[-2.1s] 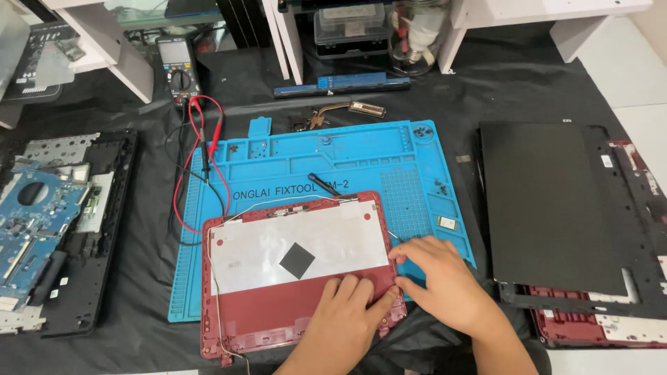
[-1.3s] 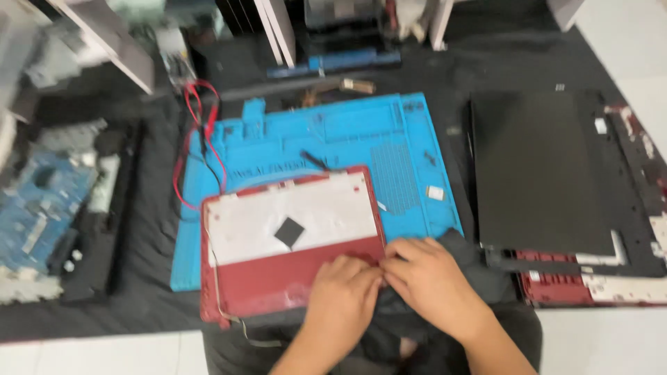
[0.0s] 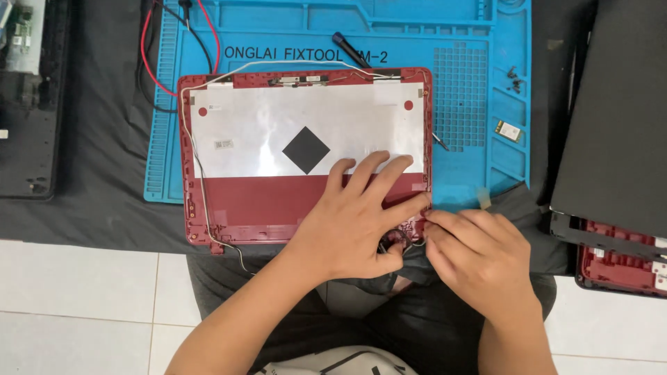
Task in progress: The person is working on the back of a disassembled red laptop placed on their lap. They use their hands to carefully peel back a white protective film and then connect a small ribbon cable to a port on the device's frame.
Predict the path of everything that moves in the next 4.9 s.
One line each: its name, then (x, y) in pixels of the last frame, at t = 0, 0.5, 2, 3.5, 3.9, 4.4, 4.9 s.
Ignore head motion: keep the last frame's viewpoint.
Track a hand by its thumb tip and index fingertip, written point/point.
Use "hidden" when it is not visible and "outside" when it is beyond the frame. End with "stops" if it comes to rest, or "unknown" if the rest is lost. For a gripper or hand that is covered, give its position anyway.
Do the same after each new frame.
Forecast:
red laptop lid with silver foil lining: (305, 159) (303, 169) (302, 170) (302, 174) stops
black display ribbon cable with connector: (411, 245) (417, 253) (420, 254) (419, 258) (413, 257) (428, 233) (423, 234)
left hand: (395, 250)/(422, 196) (395, 259)/(420, 204) (408, 260)/(416, 198) (409, 265)/(415, 199) (400, 261)/(411, 215) (409, 259)/(417, 235) (406, 253)/(417, 236)
right hand: (431, 233)/(431, 228) (438, 235)/(441, 230) (437, 230)/(441, 232) (432, 232)/(434, 233) (429, 246)/(432, 236) (456, 242)/(443, 235) (447, 237)/(429, 221)

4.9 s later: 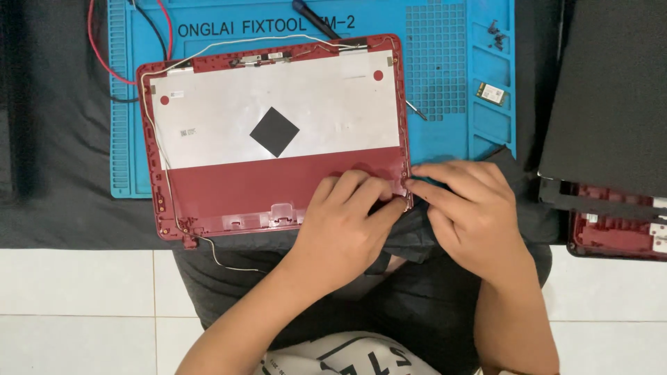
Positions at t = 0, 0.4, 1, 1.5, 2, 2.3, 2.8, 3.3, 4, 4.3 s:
left hand: (390, 221)/(401, 203) (403, 219)/(408, 203) (392, 228)/(402, 200) (391, 224)/(401, 196) (396, 224)/(404, 198) (397, 225)/(406, 197) (395, 246)/(403, 197) (391, 239)/(400, 202) (385, 221)/(392, 200) (378, 221)/(395, 201)
right hand: (434, 201)/(415, 184) (428, 203)/(411, 186) (420, 198)/(414, 187) (410, 188)/(408, 178) (407, 186)/(407, 179) (405, 186)/(406, 179) (404, 190)/(407, 179) stops

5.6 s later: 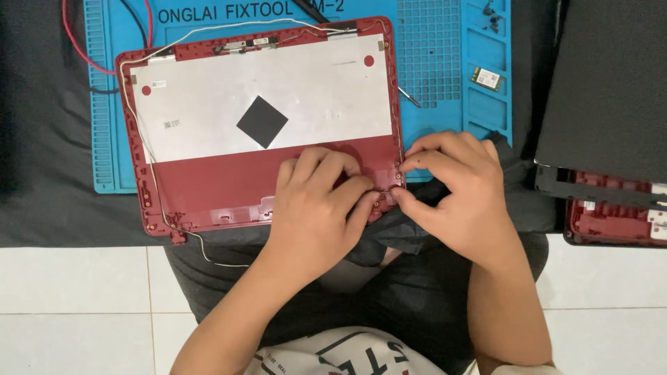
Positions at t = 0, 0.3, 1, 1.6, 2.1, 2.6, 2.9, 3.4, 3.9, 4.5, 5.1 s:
red laptop lid with silver foil lining: (264, 131) (263, 133) (266, 128) (267, 125) (271, 125) (275, 123) (275, 125) (272, 123) (272, 125) (273, 124) (279, 123)
black display ribbon cable with connector: (384, 192) (384, 188) (381, 185) (374, 184) (364, 185) (364, 188) (364, 189) (357, 191) (371, 205) (374, 210) (377, 213)
left hand: (373, 196)/(369, 187) (369, 189)/(365, 182) (362, 199)/(373, 187) (354, 192)/(365, 177) (353, 184)/(364, 162) (355, 204)/(356, 181) (355, 204)/(354, 183) (363, 220)/(358, 200) (353, 213)/(358, 199) (353, 214)/(360, 197) (344, 214)/(364, 185)
right hand: (399, 194)/(408, 172) (397, 194)/(406, 172) (393, 194)/(393, 178) (397, 200)/(389, 184) (401, 203)/(388, 190) (398, 210)/(387, 184) (396, 212)/(385, 184) (395, 213)/(382, 184) (393, 212)/(383, 184) (392, 209)/(381, 185) (389, 222)/(390, 212)

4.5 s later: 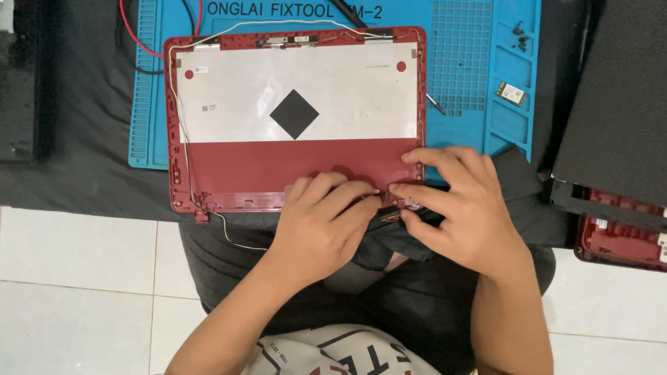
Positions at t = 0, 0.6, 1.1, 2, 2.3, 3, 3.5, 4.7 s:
left hand: (368, 216)/(376, 200) (359, 216)/(381, 188) (357, 208)/(377, 185) (373, 233)/(382, 206) (351, 230)/(369, 212) (365, 204)/(375, 176) (368, 211)/(372, 197) (360, 214)/(378, 196)
right hand: (406, 213)/(397, 189) (403, 226)/(405, 216) (403, 230)/(408, 220) (406, 229)/(408, 205) (402, 232)/(404, 210) (409, 219)/(413, 196) (402, 221)/(408, 199) (408, 223)/(413, 216)

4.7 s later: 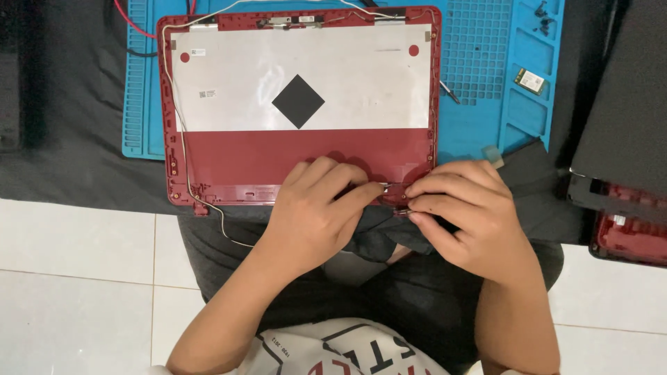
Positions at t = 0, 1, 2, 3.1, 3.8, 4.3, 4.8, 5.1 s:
black display ribbon cable with connector: (398, 207) (413, 217) (426, 216) (406, 187) (386, 193) stops
left hand: (361, 205)/(380, 186) (369, 216)/(387, 192) (380, 196)/(389, 177) (382, 197)/(389, 187) (388, 198)/(388, 189) (389, 198)/(385, 192) (396, 204)/(385, 191) (397, 208)/(387, 191)
right hand: (410, 214)/(416, 207) (424, 221)/(432, 215) (423, 215)/(444, 226) (409, 227)/(417, 191) (411, 217)/(410, 207) (407, 221)/(407, 214) (416, 239)/(402, 217) (403, 267)/(386, 234)

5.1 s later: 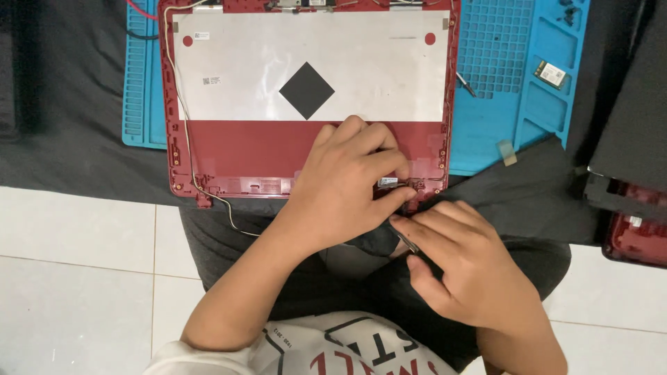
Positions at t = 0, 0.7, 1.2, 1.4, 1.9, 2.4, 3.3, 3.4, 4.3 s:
red laptop lid with silver foil lining: (307, 100) (319, 103) stops
black display ribbon cable with connector: (395, 185) (402, 190) (406, 191) (405, 190) (396, 193) (396, 192) (396, 202) stops
left hand: (408, 196)/(398, 179) (399, 251)/(411, 217) (393, 248)/(402, 219) (367, 223)/(382, 196) (337, 209)/(351, 192) (363, 200)/(381, 185) (365, 215)/(386, 197) stops
right hand: (413, 257)/(396, 223) (413, 236)/(428, 223) (438, 215)/(425, 198) (437, 221)/(417, 200) (431, 212)/(417, 189) (426, 214)/(415, 189) (429, 221)/(414, 197) (431, 221)/(421, 199) (419, 225)/(404, 204)

